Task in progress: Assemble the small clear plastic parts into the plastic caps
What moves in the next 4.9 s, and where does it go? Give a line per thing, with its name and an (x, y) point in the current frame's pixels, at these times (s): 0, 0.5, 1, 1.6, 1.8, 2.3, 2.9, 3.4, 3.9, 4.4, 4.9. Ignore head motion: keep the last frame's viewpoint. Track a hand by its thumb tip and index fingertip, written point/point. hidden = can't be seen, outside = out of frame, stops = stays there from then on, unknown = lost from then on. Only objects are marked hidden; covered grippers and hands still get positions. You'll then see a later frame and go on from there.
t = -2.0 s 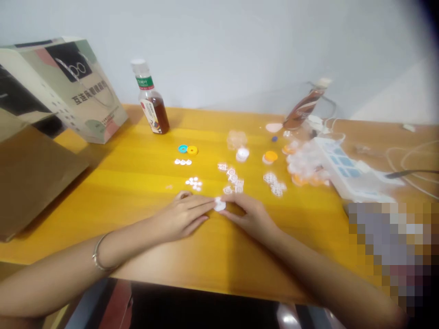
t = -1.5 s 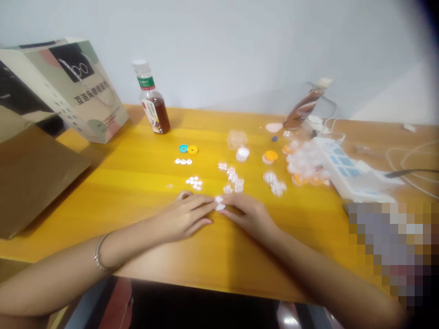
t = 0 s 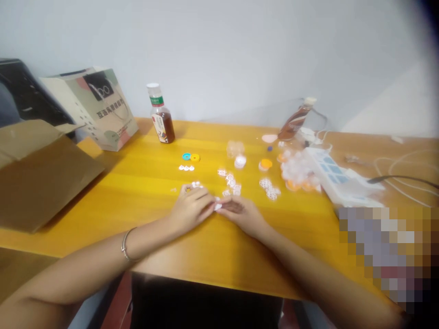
white round plastic base: (218, 205) (218, 198) (218, 199) (219, 198) (219, 198) (219, 200) (219, 199) (221, 195) stops
left hand: (215, 205)/(215, 204) (189, 185)/(191, 183) (201, 189)/(202, 189) (217, 194)/(217, 194) (218, 194)/(219, 195) (219, 195)/(218, 195) (220, 192)/(216, 187) (193, 187)/(196, 185) (200, 193)/(200, 191) (199, 190)/(199, 189) (191, 195)/(195, 195)
right hand: (219, 211)/(218, 206) (220, 204)/(223, 200) (220, 206)/(224, 201) (223, 202)/(227, 191) (222, 202)/(224, 193) (222, 202)/(222, 195) (223, 202)/(222, 193) (225, 199)/(224, 190) stops

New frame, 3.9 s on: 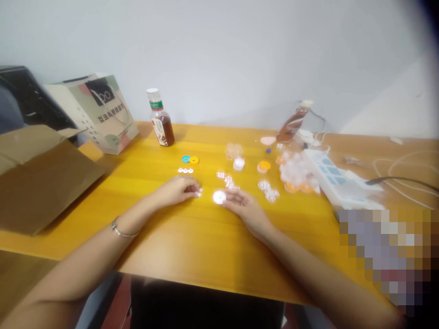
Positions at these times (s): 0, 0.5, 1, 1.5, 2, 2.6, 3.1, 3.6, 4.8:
left hand: (199, 195)/(199, 193) (197, 192)/(197, 191) (189, 197)/(193, 197) (200, 196)/(202, 198) (216, 198)/(219, 199) (217, 199)/(215, 199) (218, 200)/(215, 198) (219, 202)/(218, 200) (219, 202)/(218, 202)

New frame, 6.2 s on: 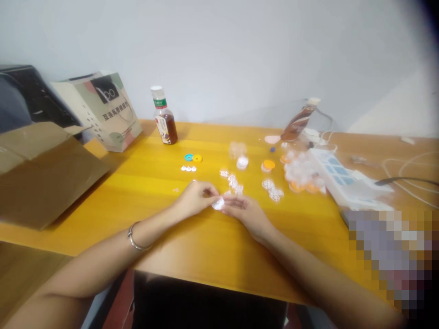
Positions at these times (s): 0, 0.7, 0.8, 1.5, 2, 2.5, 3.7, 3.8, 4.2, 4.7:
white round plastic base: (218, 204) (219, 202) (218, 204) (219, 219) (219, 214) hidden hidden hidden hidden hidden
orange plastic cap: (268, 164) (268, 164) (268, 164) (248, 164) (232, 163) (220, 203) (221, 201) (221, 202) (220, 203) (218, 206)
left hand: (220, 197)/(218, 199) (219, 193)/(217, 192) (223, 181)/(223, 180) (264, 170)/(264, 173) (231, 169)/(231, 167) (216, 209)/(223, 203) (219, 207)/(231, 193) (218, 207)/(230, 195) (217, 209)/(228, 196) (213, 207)/(229, 199)
right hand: (222, 208)/(220, 197) (224, 208)/(222, 197) (225, 209)/(222, 199) (228, 223)/(221, 213) (227, 219)/(221, 209) (228, 208)/(225, 199) (226, 206)/(226, 197) (227, 206)/(225, 197) (226, 206)/(224, 198) (225, 209)/(223, 201)

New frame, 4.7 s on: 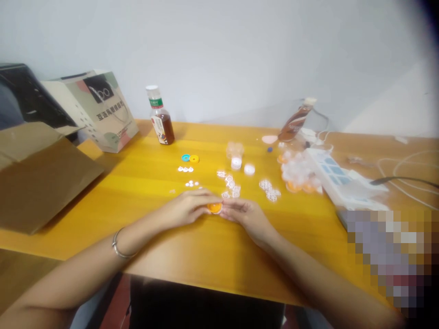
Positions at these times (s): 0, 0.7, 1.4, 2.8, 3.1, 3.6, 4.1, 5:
small clear plastic frame: hidden hidden hidden hidden hidden (228, 189) (221, 187) (219, 190)
small clear plastic piece: hidden (226, 195) (226, 195) (226, 195) (226, 195) (223, 193) (212, 187) (216, 187)
left hand: (210, 209)/(226, 200) (215, 216)/(222, 204) (215, 223)/(216, 213) (218, 215)/(221, 200) (227, 201)/(228, 195) (219, 196)/(218, 197) (208, 186)/(213, 185) (217, 188)/(220, 183)
right hand: (222, 211)/(220, 202) (216, 219)/(219, 206) (216, 222)/(216, 209) (263, 182)/(262, 185) (262, 180)/(262, 183) (228, 191)/(230, 185) (223, 186)/(225, 185) (221, 193)/(221, 189)

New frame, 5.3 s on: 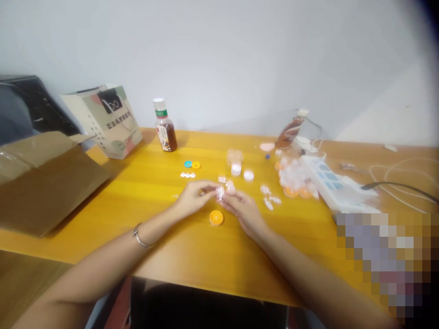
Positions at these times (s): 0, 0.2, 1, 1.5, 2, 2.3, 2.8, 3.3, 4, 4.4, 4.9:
small clear plastic piece: (222, 179) (222, 179) (222, 179) (222, 179) (222, 181) (215, 186) (216, 187) (221, 191) (221, 191) (221, 192) hidden
left hand: (218, 192)/(222, 187) (217, 192)/(222, 188) (220, 193)/(221, 190) (215, 185)/(221, 180) (222, 182)/(221, 184) (217, 186)/(214, 188) (214, 186)/(214, 190) (223, 191)/(223, 189) (220, 191)/(217, 194) (220, 192)/(217, 196) (218, 195)/(227, 191)

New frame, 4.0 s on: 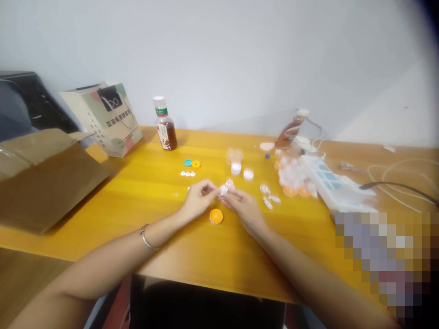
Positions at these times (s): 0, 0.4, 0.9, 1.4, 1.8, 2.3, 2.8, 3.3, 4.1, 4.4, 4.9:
small clear plastic frame: (224, 190) (223, 191) (222, 195) (222, 193) (223, 191) (223, 191) (222, 189) (220, 194) (218, 200) stops
left hand: (220, 190)/(217, 193) (220, 191)/(217, 195) (218, 194)/(227, 190) (220, 192)/(221, 188) (221, 192)/(220, 188) (221, 193)/(221, 189) (222, 194)/(218, 189) (223, 192)/(219, 188) (220, 202)/(221, 200) (221, 203)/(223, 203) (219, 204)/(222, 205)
right hand: (224, 194)/(222, 187) (224, 194)/(223, 189) (224, 196)/(222, 191) (225, 194)/(223, 190) (225, 195)/(224, 189) (226, 194)/(226, 192) (225, 195)/(226, 192) (224, 196)/(225, 194) (216, 212)/(217, 205) (216, 213)/(218, 206) (216, 212)/(220, 208)

